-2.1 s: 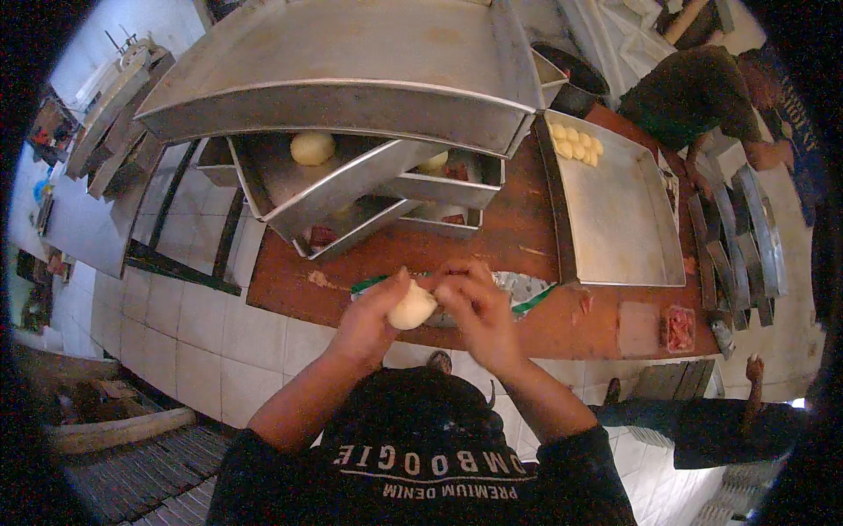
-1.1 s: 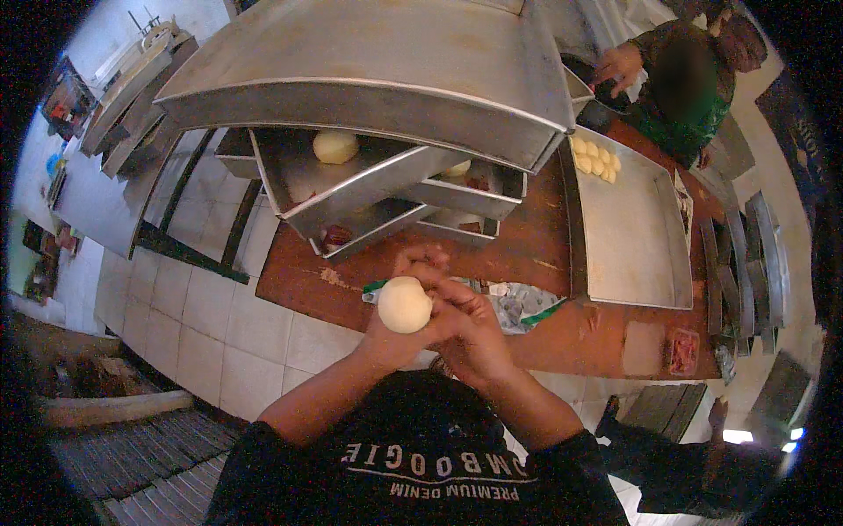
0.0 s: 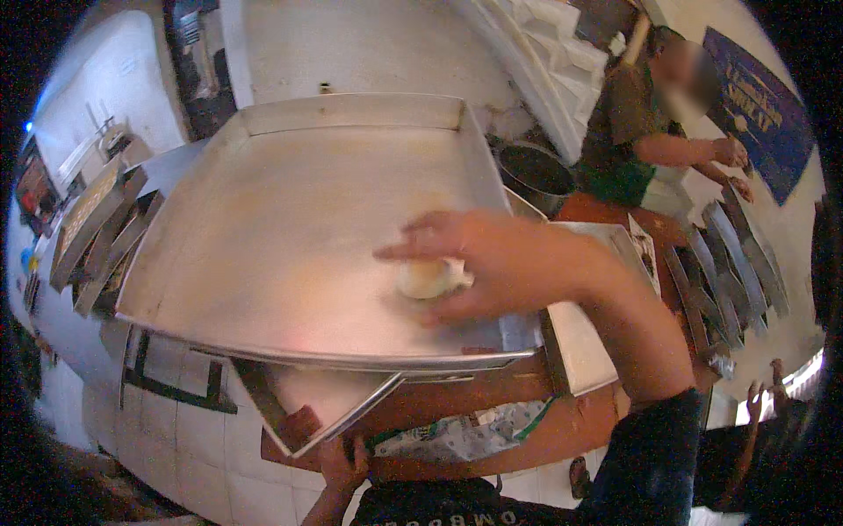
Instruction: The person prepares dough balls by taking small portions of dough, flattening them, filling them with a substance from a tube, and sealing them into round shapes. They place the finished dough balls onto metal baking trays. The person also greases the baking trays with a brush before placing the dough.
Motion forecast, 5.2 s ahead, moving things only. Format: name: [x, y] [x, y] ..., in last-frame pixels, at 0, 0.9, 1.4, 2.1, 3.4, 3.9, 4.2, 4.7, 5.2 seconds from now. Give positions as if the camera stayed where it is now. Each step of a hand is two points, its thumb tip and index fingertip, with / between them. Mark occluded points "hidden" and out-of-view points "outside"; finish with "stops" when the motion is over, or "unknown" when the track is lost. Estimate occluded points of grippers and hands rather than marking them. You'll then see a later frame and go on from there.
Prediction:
pale dough ball: hidden hidden [425, 469] [386, 475] [370, 465] [418, 478] [408, 467] [404, 490] [407, 475]
left hand: [361, 441]/[349, 426] [357, 437]/[339, 420] [425, 476]/[416, 452] [382, 474]/[378, 458] [386, 488]/[354, 453] [407, 460]/[418, 457] [391, 449]/[417, 447] [397, 460]/[422, 460] [445, 491]/[426, 443]
right hand: [440, 279]/[416, 234] [582, 233]/[586, 222] [457, 464]/[448, 443] [404, 469]/[399, 458] [392, 475]/[378, 450] [435, 475]/[423, 463] [431, 471]/[426, 460] [430, 491]/[418, 480] [434, 469]/[427, 467]

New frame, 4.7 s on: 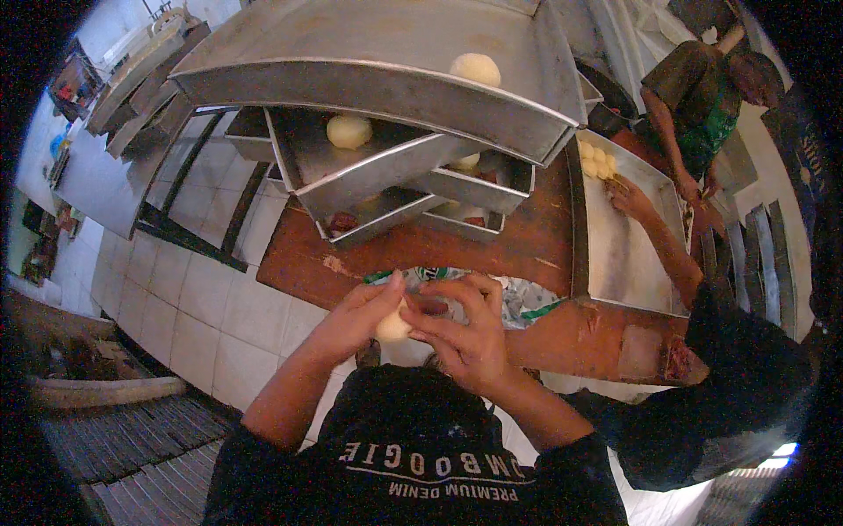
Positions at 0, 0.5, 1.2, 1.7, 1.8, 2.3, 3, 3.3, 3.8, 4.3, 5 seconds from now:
pale dough ball: [393, 323] [403, 300] [360, 97] [352, 49] stops
pale dough ball: hidden hidden hidden hidden hidden [578, 166] [499, 310] [307, 299] [368, 302] [347, 284] [353, 294]
green and white filling tube: [507, 297] [507, 297] [507, 297] [507, 297] [507, 297] [507, 297] [507, 297] [507, 297] [507, 297] [475, 288] [466, 300]
left hand: [398, 274]/[423, 297] [441, 321]/[435, 263] [290, 262]/[269, 225] [283, 45]/[309, 21] [329, 43]/[346, 37] [332, 2]/outside [476, 313]/[481, 270] [311, 296]/[321, 291] [366, 307]/[364, 296] [350, 295]/[344, 276] [349, 329]/[331, 278]
right hand: [421, 330]/[413, 307] [435, 298]/[427, 294] [379, 150]/[330, 26] outside outside [584, 173]/[588, 162] [527, 309]/[530, 282] [417, 316]/[416, 270] [374, 329]/[376, 319] [401, 294]/[411, 268] [377, 312]/[366, 261]

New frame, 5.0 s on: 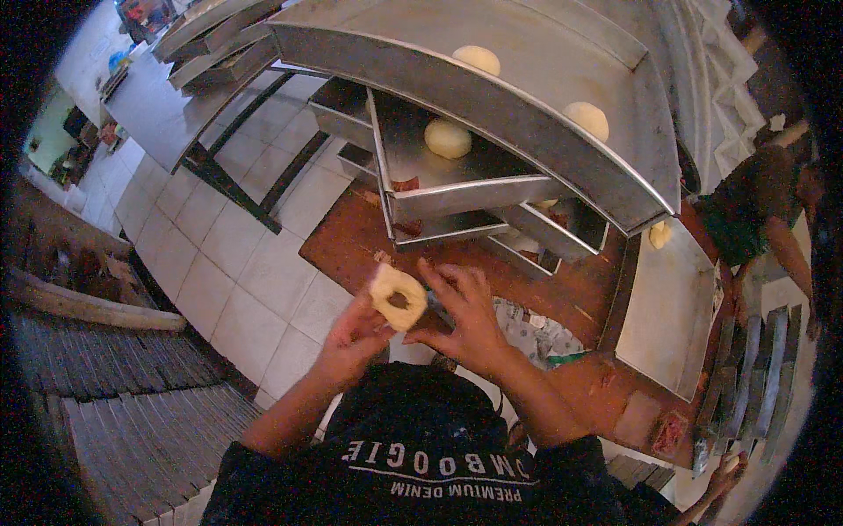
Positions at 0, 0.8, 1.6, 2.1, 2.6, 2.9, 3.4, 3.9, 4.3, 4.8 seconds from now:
pale dough ball: [398, 297] [463, 314] [435, 343] [420, 296] [485, 217] outside [362, 32] stops
pale dough ball: hidden hidden hidden hidden hidden hidden hidden [646, 209] [669, 195] [549, 346]
left hand: [389, 333]/[382, 277] [479, 312]/[480, 310] [453, 290]/[474, 300] [477, 305]/[460, 282] [357, 259]/[345, 223] [254, 174]/[250, 152] [341, 28]/[353, 23] [246, 14]/outside [315, 343]/[334, 281] [500, 362]/[514, 320]
right hand: [420, 323]/[425, 271] [480, 315]/[481, 295] [456, 354]/[457, 338] [466, 316]/[465, 293] [485, 236]/[415, 112] outside [744, 56]/[736, 41] [642, 217]/[645, 207] [675, 197]/[678, 194] [567, 346]/[572, 328]

